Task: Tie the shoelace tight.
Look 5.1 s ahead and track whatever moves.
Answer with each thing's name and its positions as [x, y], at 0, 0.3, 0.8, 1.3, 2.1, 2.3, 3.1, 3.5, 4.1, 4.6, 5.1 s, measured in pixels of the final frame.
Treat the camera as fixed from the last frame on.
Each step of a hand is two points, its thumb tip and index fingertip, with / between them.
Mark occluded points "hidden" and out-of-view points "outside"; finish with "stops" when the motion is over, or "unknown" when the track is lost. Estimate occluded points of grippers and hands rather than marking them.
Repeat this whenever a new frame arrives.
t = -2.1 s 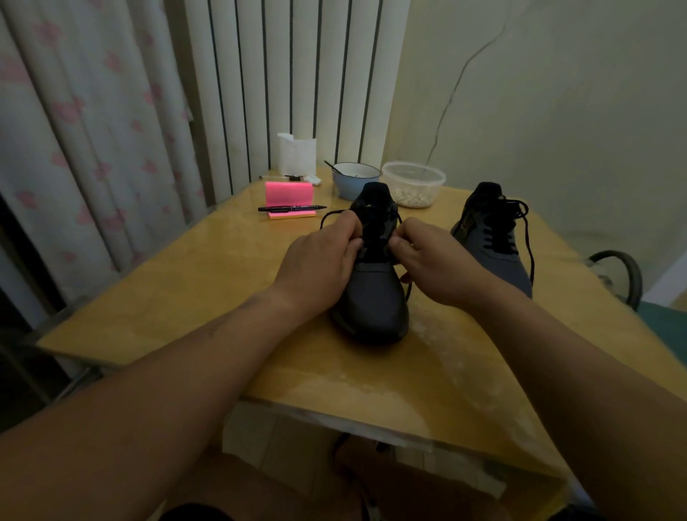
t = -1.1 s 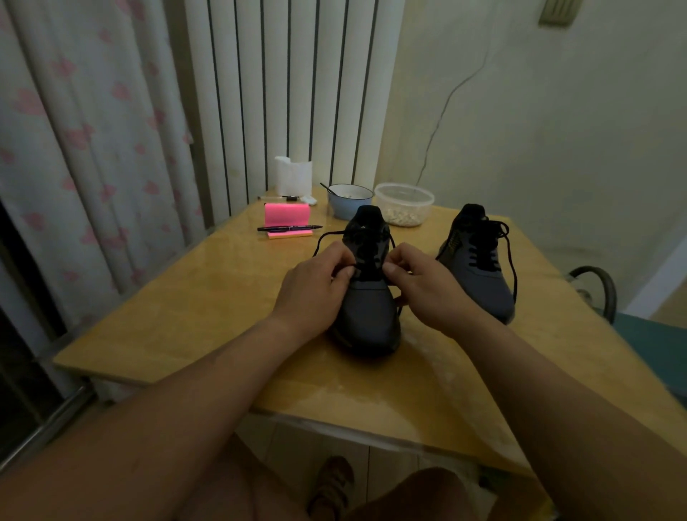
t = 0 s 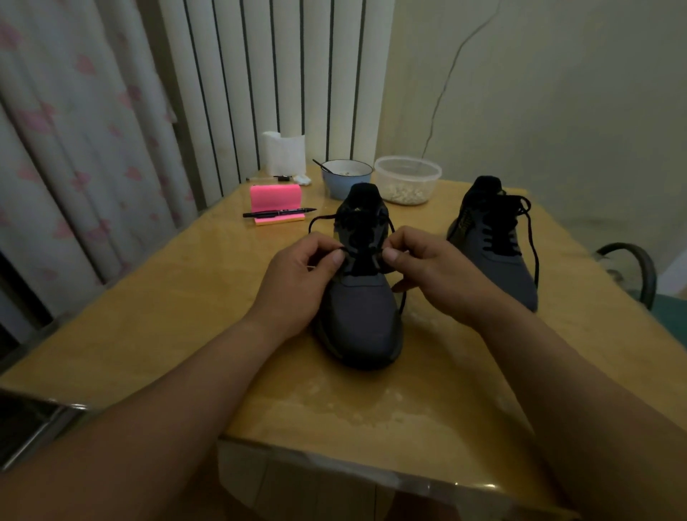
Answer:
left hand: [338, 254]/[345, 257] [334, 251]/[341, 246] [347, 251]/[360, 247] [353, 254]/[362, 247] [345, 247]/[353, 242] [346, 246]/[349, 244] [347, 242]/[342, 248] [337, 245]/[340, 255] [359, 229]/[347, 235] [342, 223]/[345, 235] [350, 230]/[350, 231]
right hand: [388, 252]/[384, 262] [386, 249]/[383, 248] [388, 255]/[370, 238] [377, 248]/[369, 240] [381, 247]/[364, 237] [379, 244]/[374, 240] [371, 243]/[378, 251] [381, 248]/[382, 260] [367, 228]/[376, 236] [382, 229]/[370, 237] [381, 232]/[379, 236]

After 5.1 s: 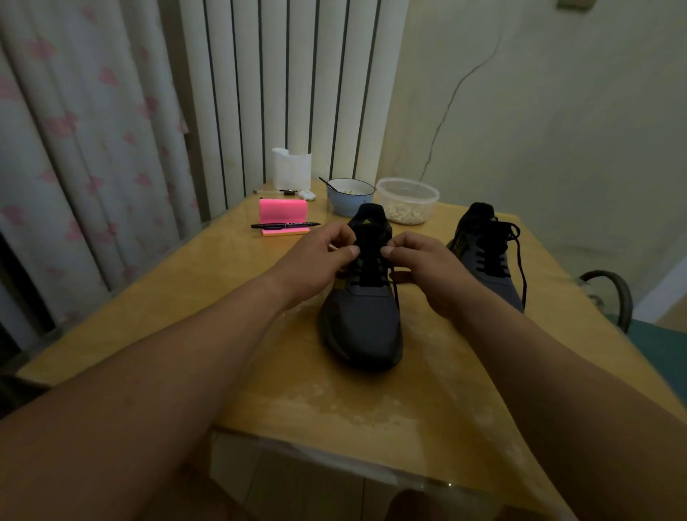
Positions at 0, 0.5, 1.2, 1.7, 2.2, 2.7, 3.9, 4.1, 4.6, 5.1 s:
left hand: [356, 247]/[356, 248] [362, 246]/[357, 246] [346, 238]/[348, 244] [350, 242]/[356, 245] [349, 245]/[355, 248] [366, 253]/[352, 254] [344, 239]/[343, 241] [356, 241]/[350, 240] [345, 226]/[342, 233] [350, 232]/[349, 236]
right hand: [384, 251]/[382, 254] [397, 242]/[390, 250] [386, 256]/[381, 262] [387, 252]/[384, 259] [386, 255]/[381, 258] [366, 252]/[380, 266] [378, 246]/[380, 247] [374, 239]/[376, 243] stops

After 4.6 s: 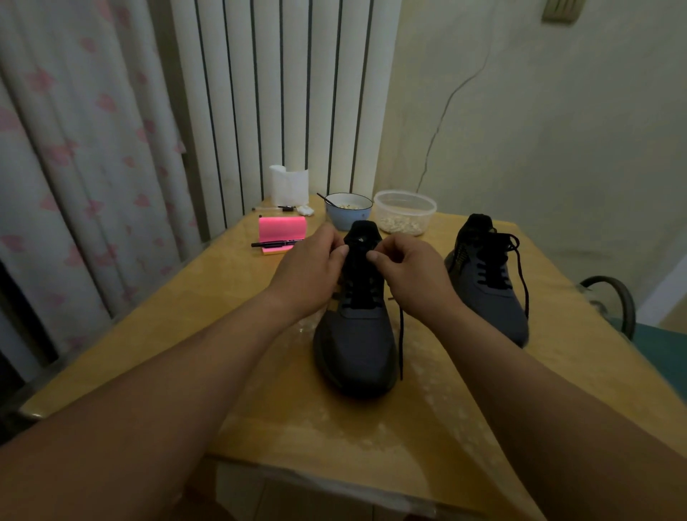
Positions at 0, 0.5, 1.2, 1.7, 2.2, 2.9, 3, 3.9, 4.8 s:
dark grey sneaker with black laces: [357, 314] [358, 313] [364, 312] [371, 310] [374, 308] [375, 313] [374, 312] [370, 314] [368, 313]
left hand: [346, 244]/[343, 252] [351, 250]/[350, 254] [349, 254]/[352, 257] [338, 245]/[342, 249] [342, 242]/[347, 246] [357, 247]/[359, 249] [358, 247]/[361, 249] [342, 263]/[356, 267] [346, 253]/[346, 256]
right hand: [372, 250]/[376, 257] [371, 255]/[377, 259] [378, 255]/[378, 255] [389, 249]/[381, 252] [395, 246]/[386, 253] [392, 259]/[387, 257] [392, 258]/[386, 258] [401, 266]/[391, 272] [389, 248]/[389, 248]

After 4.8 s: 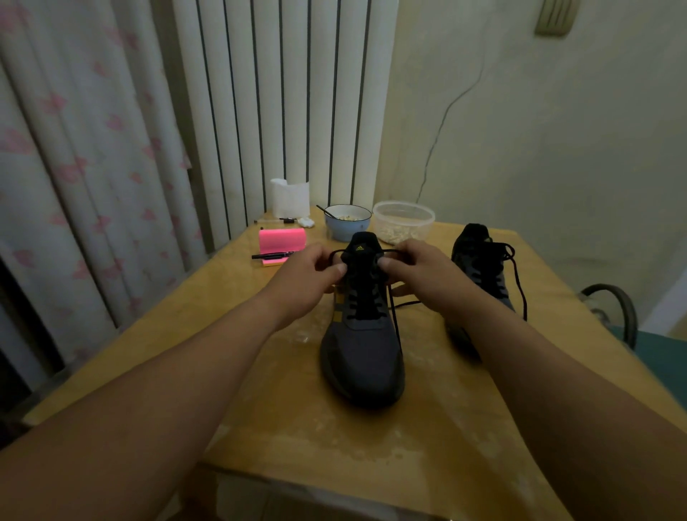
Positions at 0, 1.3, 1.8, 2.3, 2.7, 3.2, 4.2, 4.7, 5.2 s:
left hand: [341, 264]/[341, 266] [294, 260]/[290, 260] [321, 247]/[328, 257] [318, 262]/[321, 265] [340, 257]/[339, 264] [346, 257]/[342, 263] [364, 282]/[340, 270] [363, 276]/[337, 266] [352, 275]/[337, 275]
right hand: [383, 258]/[384, 259] [437, 250]/[439, 252] [408, 263]/[398, 263] [402, 260]/[404, 263] [397, 260]/[395, 264] [386, 254]/[388, 260] [368, 283]/[384, 285] [373, 279]/[387, 283] [381, 279]/[389, 302]

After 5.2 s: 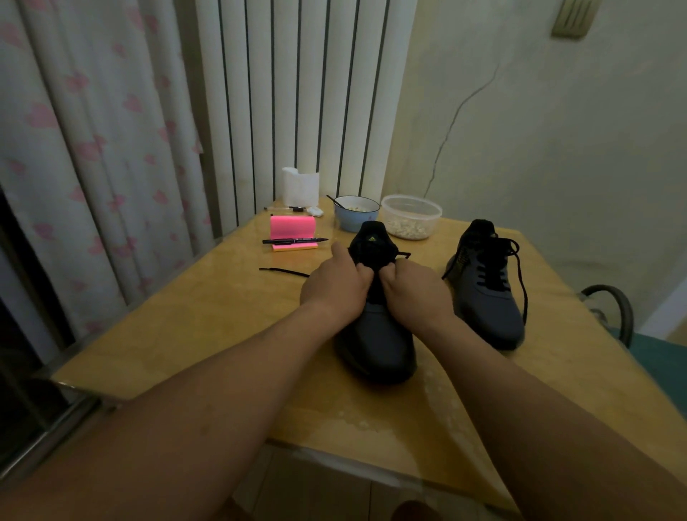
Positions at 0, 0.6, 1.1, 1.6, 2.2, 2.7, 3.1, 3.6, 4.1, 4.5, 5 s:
left hand: [362, 263]/[346, 262] [365, 252]/[361, 268] [377, 249]/[375, 272] [378, 265]/[373, 281] [375, 269]/[377, 280] [364, 276]/[370, 268] [369, 276]/[375, 270] [373, 283]/[379, 275] [372, 281]/[368, 280] [387, 282]/[371, 288] [383, 280]/[365, 281]
right hand: [389, 268]/[395, 290] [399, 264]/[402, 280] [408, 253]/[398, 281] [394, 270]/[404, 288] [394, 274]/[391, 287] [404, 278]/[404, 274] [403, 277]/[403, 272] [405, 287]/[406, 279] [406, 282]/[409, 287] [394, 284]/[407, 297] [391, 284]/[405, 275]

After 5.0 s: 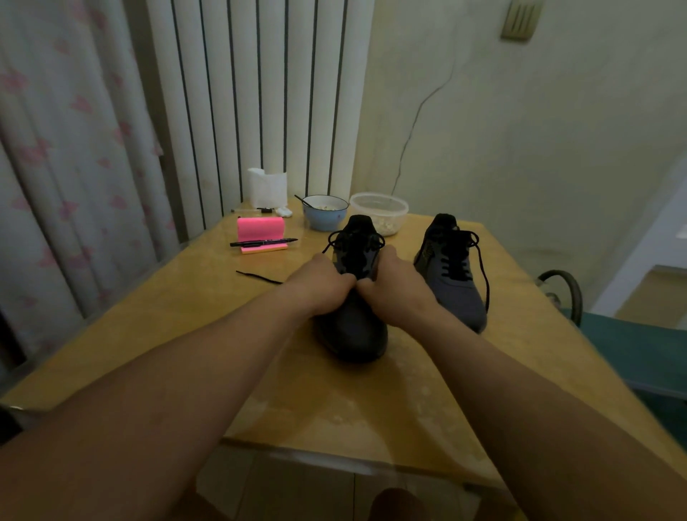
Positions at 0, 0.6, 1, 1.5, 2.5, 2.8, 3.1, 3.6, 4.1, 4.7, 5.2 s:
dark grey sneaker with black laces: [353, 293] [354, 293] [355, 295] [356, 293] [355, 289] [356, 291] [357, 291] [393, 273] [399, 272] [389, 274] [389, 267]
left hand: [352, 276]/[335, 277] [357, 261]/[342, 275] [343, 263]/[338, 279] [346, 266]/[343, 278] [349, 243]/[340, 259] [338, 242]/[334, 262] [348, 247]/[341, 263] [389, 241]/[382, 254] [388, 248]/[389, 266] [346, 251]/[351, 269] [342, 250]/[345, 263]
right hand: [360, 279]/[373, 270] [361, 259]/[372, 277] [364, 269]/[368, 282] [366, 267]/[373, 284] [365, 253]/[369, 260] [371, 248]/[376, 267] [369, 248]/[374, 271] [413, 236]/[417, 256] [460, 271]/[469, 282] [403, 237]/[404, 219] [410, 232]/[422, 229]

